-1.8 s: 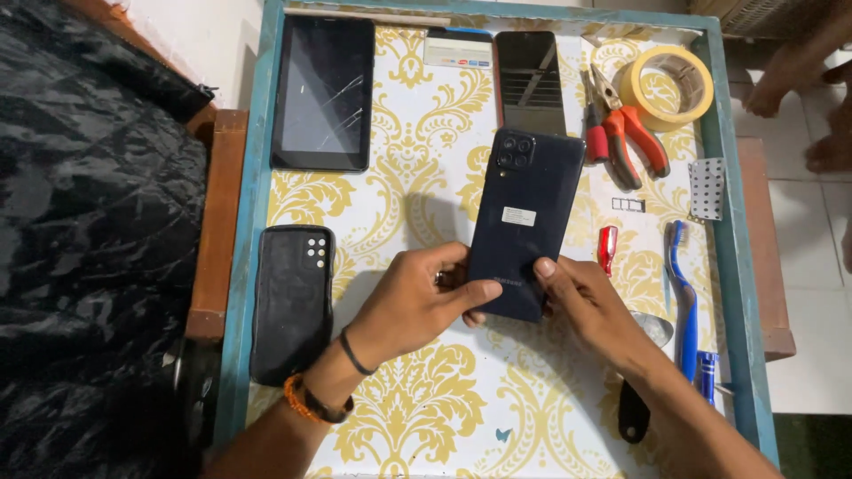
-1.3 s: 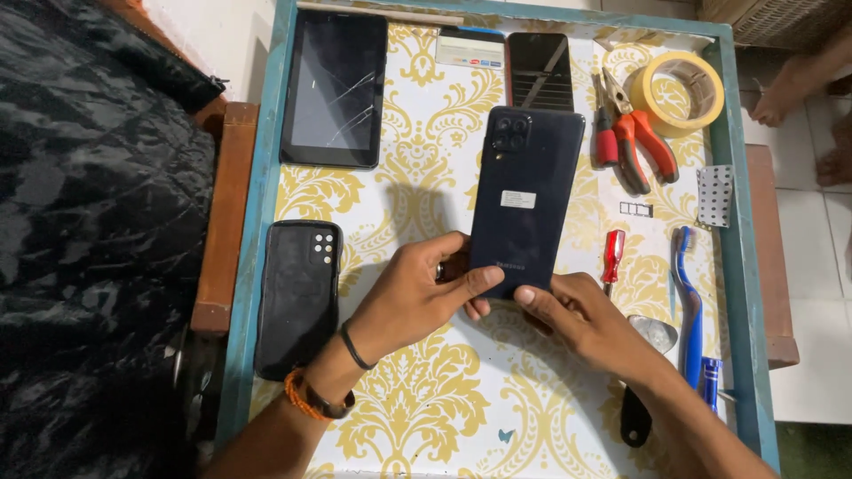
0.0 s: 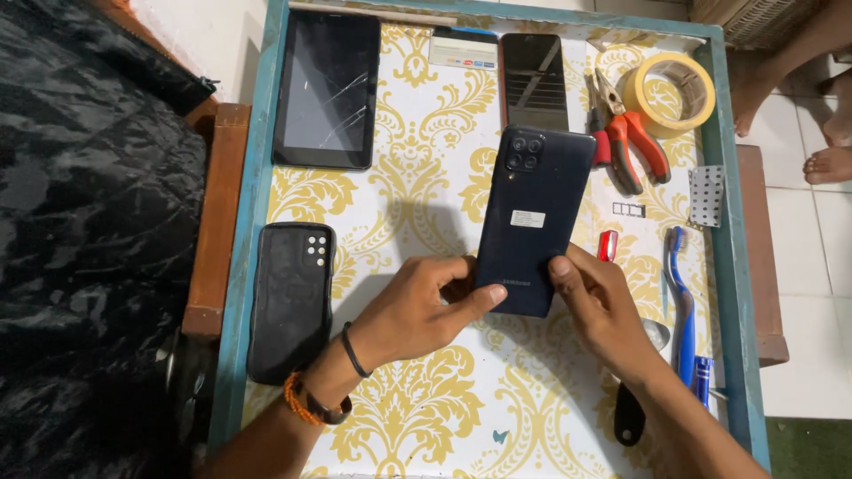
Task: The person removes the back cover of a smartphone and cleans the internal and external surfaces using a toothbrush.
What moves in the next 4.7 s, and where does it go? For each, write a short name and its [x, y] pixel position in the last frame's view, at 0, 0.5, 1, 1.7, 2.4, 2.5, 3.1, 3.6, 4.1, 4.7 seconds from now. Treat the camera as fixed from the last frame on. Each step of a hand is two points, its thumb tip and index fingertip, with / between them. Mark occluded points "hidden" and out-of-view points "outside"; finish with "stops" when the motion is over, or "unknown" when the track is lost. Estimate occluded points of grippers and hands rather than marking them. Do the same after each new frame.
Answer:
dark blue Samsung smartphone: [531, 222] [514, 254] [511, 277] [511, 306] [510, 269] [512, 262] [507, 242] [500, 256] [517, 259] [512, 223]
left hand: [497, 289]/[474, 309] [489, 268]/[464, 291] [486, 271]/[469, 285] [496, 284]/[479, 298] [497, 265]/[495, 249] [485, 267]/[479, 268] [468, 252]/[446, 190] [499, 272]/[501, 259] [493, 260]/[507, 247] [492, 291]/[490, 248]
right hand: [559, 258]/[542, 290] [549, 258]/[534, 284] [542, 263]/[534, 280] [567, 242]/[546, 270] [541, 250]/[527, 270] [546, 251]/[529, 263] [534, 260]/[523, 262] [542, 246]/[538, 215] [545, 254]/[527, 256] [541, 251]/[531, 252]

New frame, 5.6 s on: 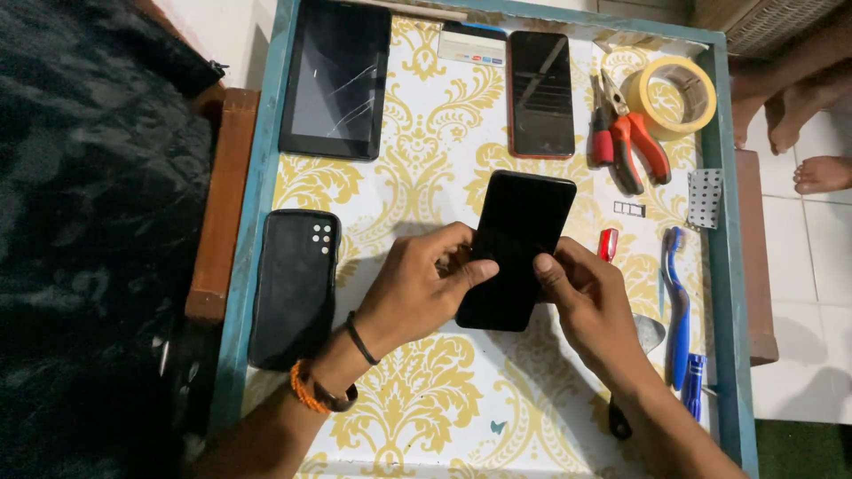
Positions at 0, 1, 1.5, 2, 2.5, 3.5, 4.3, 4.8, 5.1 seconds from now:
dark blue Samsung smartphone: [514, 250] [502, 300] [494, 318] [492, 328] [484, 299] [524, 220] [500, 240] [508, 252] [512, 249]
left hand: [488, 257]/[476, 258] [489, 253]/[489, 259] [485, 251]/[487, 272] [493, 257]/[495, 282] [465, 227]/[469, 251] [507, 269]/[493, 244] [472, 259]/[461, 239] [388, 221]/[356, 174] [354, 281]/[307, 238]
right hand: [534, 254]/[519, 256] [556, 255]/[524, 247] [547, 258]/[520, 269] [530, 262]/[503, 275] [551, 251]/[497, 247] [537, 258]/[522, 236] [520, 261]/[509, 256] [523, 263]/[527, 268] [525, 263]/[526, 268]

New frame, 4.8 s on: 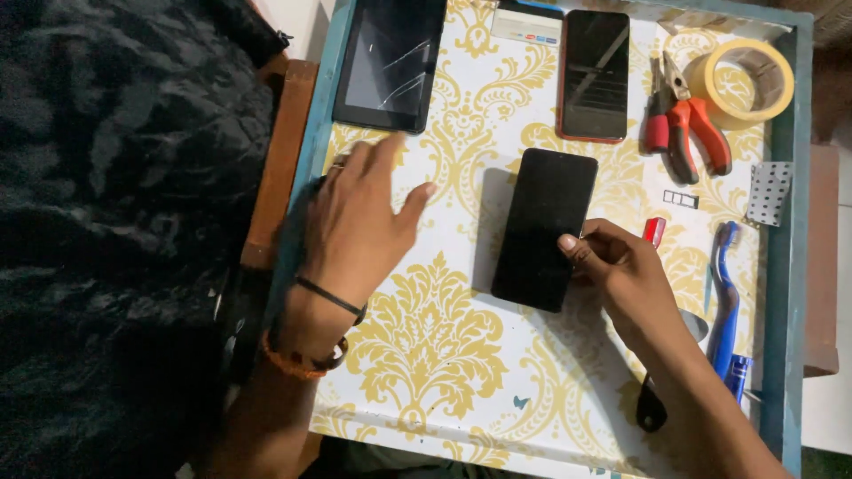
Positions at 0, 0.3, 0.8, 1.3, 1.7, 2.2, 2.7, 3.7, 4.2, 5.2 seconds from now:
dark blue Samsung smartphone: [545, 230] [548, 227] [554, 223] [535, 234] [531, 221] [548, 283] [526, 224] [538, 242] [531, 223] [529, 225]
black phone case: [341, 237] [342, 234] [360, 247] [352, 250] stops
left hand: [428, 186]/[401, 140] [390, 245]/[350, 200] [393, 264]/[359, 217] [548, 227]/[540, 178] [510, 183]/[565, 186] [542, 221]/[596, 237] [487, 181]/[573, 211] [502, 197]/[584, 235] [492, 188]/[581, 211] [488, 180]/[573, 208]
right hand: [559, 242]/[563, 249] [561, 241]/[561, 247] [572, 239]/[570, 241] [547, 242]/[541, 245] [594, 212]/[600, 229] [560, 190]/[584, 114] [463, 319]/[481, 250] [468, 349]/[488, 281] [478, 265]/[482, 196] [472, 392]/[457, 334]

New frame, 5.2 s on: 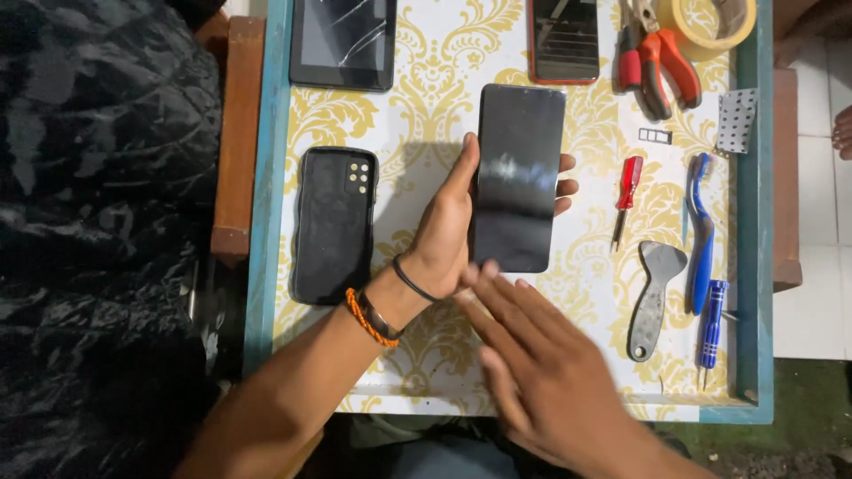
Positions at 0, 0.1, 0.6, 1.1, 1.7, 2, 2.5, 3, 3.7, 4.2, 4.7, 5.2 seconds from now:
dark blue Samsung smartphone: [518, 178] [520, 175] [525, 191] [501, 173] [514, 180] [541, 210] [527, 183] [514, 178] [486, 165] [503, 179] [504, 210] [495, 201]
blue toothbrush: [703, 230] [703, 230] [703, 230] [703, 230] [703, 230] [703, 230] [703, 230] [714, 230] [691, 176] [652, 174] [634, 197] [638, 181]
left hand: [471, 134]/[560, 156] [472, 133]/[567, 152] [481, 153]/[548, 144] [458, 137]/[527, 132] [464, 160]/[504, 146] [500, 166]/[582, 184] [526, 168]/[556, 138] [517, 168]/[516, 127] [478, 129]/[496, 130] [485, 134]/[483, 152] [484, 167]/[500, 144] [476, 142]/[482, 180]
right hand: [481, 352]/[459, 297] [504, 339]/[477, 272] [482, 154]/[482, 67] [494, 208]/[522, 127] [474, 241]/[473, 166] [608, 74]/[617, 6] [677, 260]/[683, 278] [708, 242]/[729, 218] [664, 152]/[650, 133] [618, 146]/[605, 142] [599, 177]/[589, 154] [617, 165]/[603, 150]

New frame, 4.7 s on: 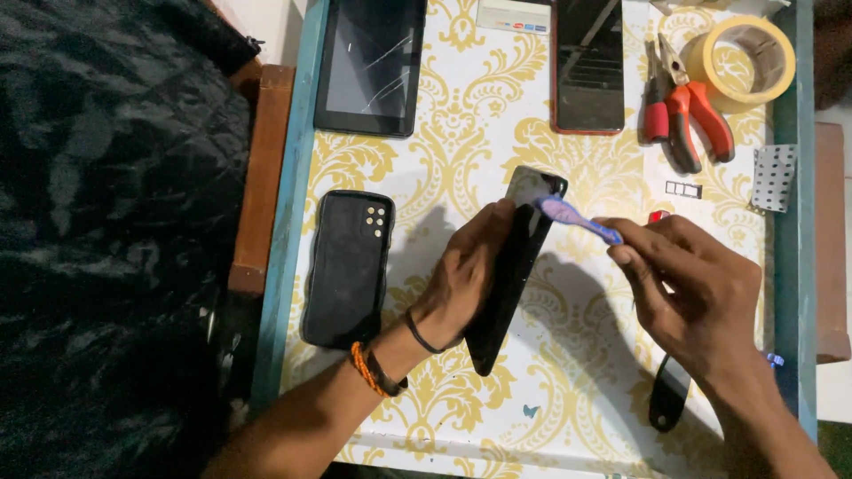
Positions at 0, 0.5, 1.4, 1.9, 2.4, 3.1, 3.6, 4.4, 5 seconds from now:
dark blue Samsung smartphone: [515, 269] [504, 264] [472, 225] [476, 227] [479, 234] [465, 226] [458, 219] [523, 274] [511, 267]
blue toothbrush: [652, 266] [655, 246] [592, 339] [616, 299] [615, 286] [599, 341] [600, 349] [686, 267] [640, 270]
left hand: [494, 228]/[514, 199] [487, 205]/[492, 241] [453, 191]/[466, 197] [451, 204]/[452, 171] [444, 194]/[467, 177] [441, 192]/[457, 171] [435, 177]/[468, 196] [495, 232]/[514, 222] [486, 214]/[508, 212]
right hand: [615, 245]/[605, 220] [635, 231]/[621, 215] [591, 340]/[551, 321] [596, 315]/[573, 286] [600, 297]/[587, 266] [587, 344]/[548, 321] [589, 355]/[552, 338] [663, 256]/[659, 230] [624, 267]/[606, 249]

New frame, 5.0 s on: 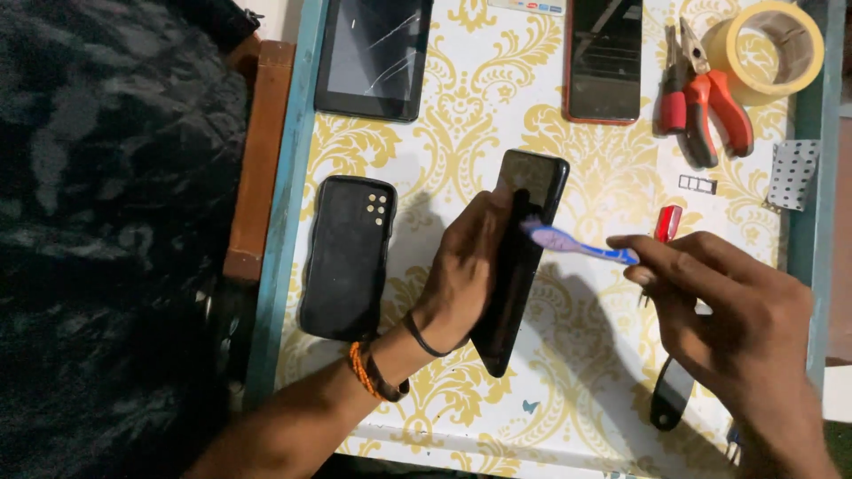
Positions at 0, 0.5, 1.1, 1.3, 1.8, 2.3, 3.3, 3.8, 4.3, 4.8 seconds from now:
dark blue Samsung smartphone: [519, 261] [474, 218] [488, 232] [520, 263] [517, 262] [470, 223] [480, 229] [501, 247] [523, 267] [520, 261]
blue toothbrush: [660, 269] [630, 325] [615, 320] [655, 265] [651, 286] [603, 335] [626, 321] [630, 297] [661, 272] [674, 255]
left hand: [494, 205]/[517, 202] [483, 218]/[455, 167] [461, 202]/[470, 173] [497, 209]/[519, 226] [496, 211]/[515, 213] [484, 224]/[457, 174] [497, 238]/[461, 177] [487, 210]/[497, 191] [511, 210]/[528, 232] [507, 199]/[515, 239]
right hand: [638, 264]/[620, 244] [607, 337]/[575, 319] [605, 327]/[571, 302] [634, 265]/[620, 243] [634, 293]/[610, 263] [597, 344]/[547, 326] [601, 330]/[570, 318] [605, 309]/[577, 278] [636, 269]/[622, 248] [644, 258]/[630, 231]

